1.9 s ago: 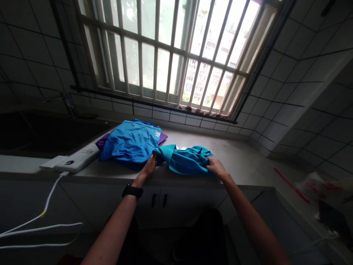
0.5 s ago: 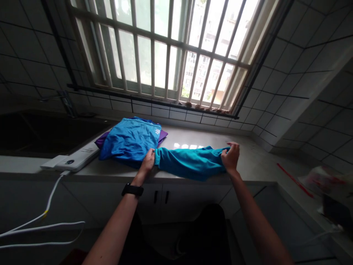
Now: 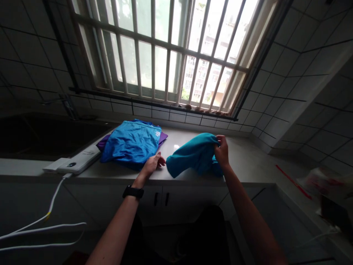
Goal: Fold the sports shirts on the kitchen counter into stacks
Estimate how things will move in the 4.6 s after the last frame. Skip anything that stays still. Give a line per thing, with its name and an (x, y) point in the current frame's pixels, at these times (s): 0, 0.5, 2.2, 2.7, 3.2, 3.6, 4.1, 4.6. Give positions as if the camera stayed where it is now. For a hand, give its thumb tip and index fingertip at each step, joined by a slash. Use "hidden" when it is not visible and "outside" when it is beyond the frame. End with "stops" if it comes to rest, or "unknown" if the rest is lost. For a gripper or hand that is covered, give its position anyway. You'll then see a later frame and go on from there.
teal sports shirt: (196, 155) (196, 159) (174, 145) (176, 149) (180, 159) (186, 166) (182, 169) (184, 158)
left hand: (165, 154)/(165, 163) (170, 163)/(168, 164) unknown
right hand: (210, 144)/(209, 142) (201, 156)/(201, 149) (206, 145)/(202, 146) (175, 174)/(182, 169) (195, 158)/(191, 159) (216, 169)/(201, 157) (210, 165)/(209, 170) (203, 139)/(204, 143)

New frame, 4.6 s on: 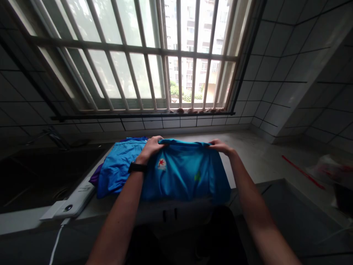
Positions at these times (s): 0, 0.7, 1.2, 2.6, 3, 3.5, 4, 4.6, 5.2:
teal sports shirt: (185, 173) (185, 159) (191, 186) (201, 192) (191, 184) (191, 188) (188, 188) (186, 187) (185, 188)
left hand: (169, 146)/(167, 142) (162, 182)/(170, 178) (170, 172)/(173, 167) (175, 178)/(175, 180) (150, 145)/(154, 145) (165, 155)/(160, 154) (155, 157)/(158, 155) (154, 146)/(149, 152) (134, 155)/(130, 155)
right hand: (202, 149)/(204, 151) (206, 167)/(202, 165) (208, 168)/(208, 161) (223, 148)/(227, 149) (225, 150)/(221, 145) (230, 146)/(223, 146) (216, 151)/(214, 144) (206, 163)/(207, 158) (210, 160)/(211, 157)

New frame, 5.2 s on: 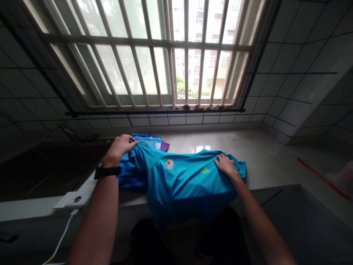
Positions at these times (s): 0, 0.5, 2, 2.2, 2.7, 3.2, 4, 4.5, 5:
left hand: (138, 151)/(134, 150) (179, 163)/(179, 159) (179, 159)/(178, 153) (179, 160)/(178, 153) (179, 156)/(178, 150) (180, 155)/(179, 149) (179, 153)/(179, 151) (178, 154)/(179, 151) (181, 159)/(184, 155)
right hand: (215, 159)/(216, 156) (204, 157)/(204, 152) (226, 163)/(224, 156) (209, 164)/(207, 157) (203, 155)/(203, 150) (203, 154)/(203, 149) (204, 153)/(204, 148) (203, 153)/(204, 148) (212, 148)/(208, 147)

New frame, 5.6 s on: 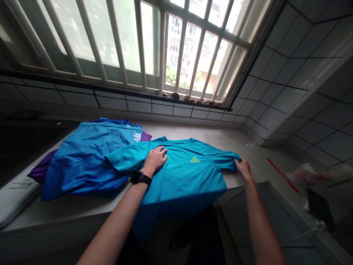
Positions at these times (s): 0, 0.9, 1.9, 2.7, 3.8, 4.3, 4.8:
left hand: (165, 154)/(168, 150) (165, 154)/(168, 150) (165, 154)/(168, 150) (165, 154)/(168, 150) (166, 155)/(168, 150) (119, 157)/(113, 155) (147, 136)/(140, 132)
right hand: (232, 159)/(232, 160) (211, 167)/(211, 165) (208, 146)/(204, 146) (205, 163)/(200, 160) (197, 157)/(196, 151) stops

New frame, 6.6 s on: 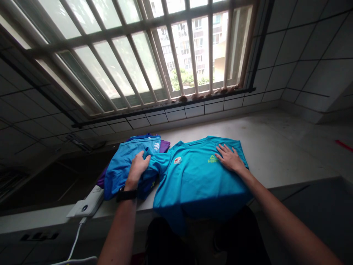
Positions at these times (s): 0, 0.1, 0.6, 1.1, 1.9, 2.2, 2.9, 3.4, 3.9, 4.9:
right hand: (216, 154)/(215, 147) (216, 154)/(215, 147) (216, 154)/(215, 147) (216, 154)/(216, 147) (219, 141)/(221, 133) (217, 141)/(220, 139) (224, 146)/(220, 145) (228, 155)/(224, 157) (236, 161)/(234, 163) (238, 164)/(242, 163)

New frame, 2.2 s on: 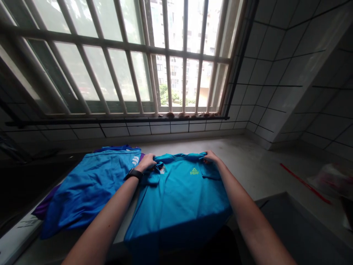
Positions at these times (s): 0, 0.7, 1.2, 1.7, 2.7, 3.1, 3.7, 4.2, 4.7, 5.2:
teal sports shirt: (178, 197) (182, 196) (183, 194) (181, 194) (185, 198) (188, 196) (194, 194) (194, 193) (188, 197) (187, 202)
left hand: (155, 164)/(156, 162) (148, 173)/(153, 169) (153, 183)/(161, 180) (145, 193)/(145, 196) (152, 202)/(153, 192) (168, 214)/(170, 209) (175, 220)/(170, 216) (160, 223)/(178, 211) (153, 226)/(169, 215) (155, 230)/(166, 220)
right hand: (199, 159)/(201, 157) (207, 164)/(203, 163) (209, 173)/(205, 175) (217, 179)/(215, 181) (217, 182)/(220, 181) unknown

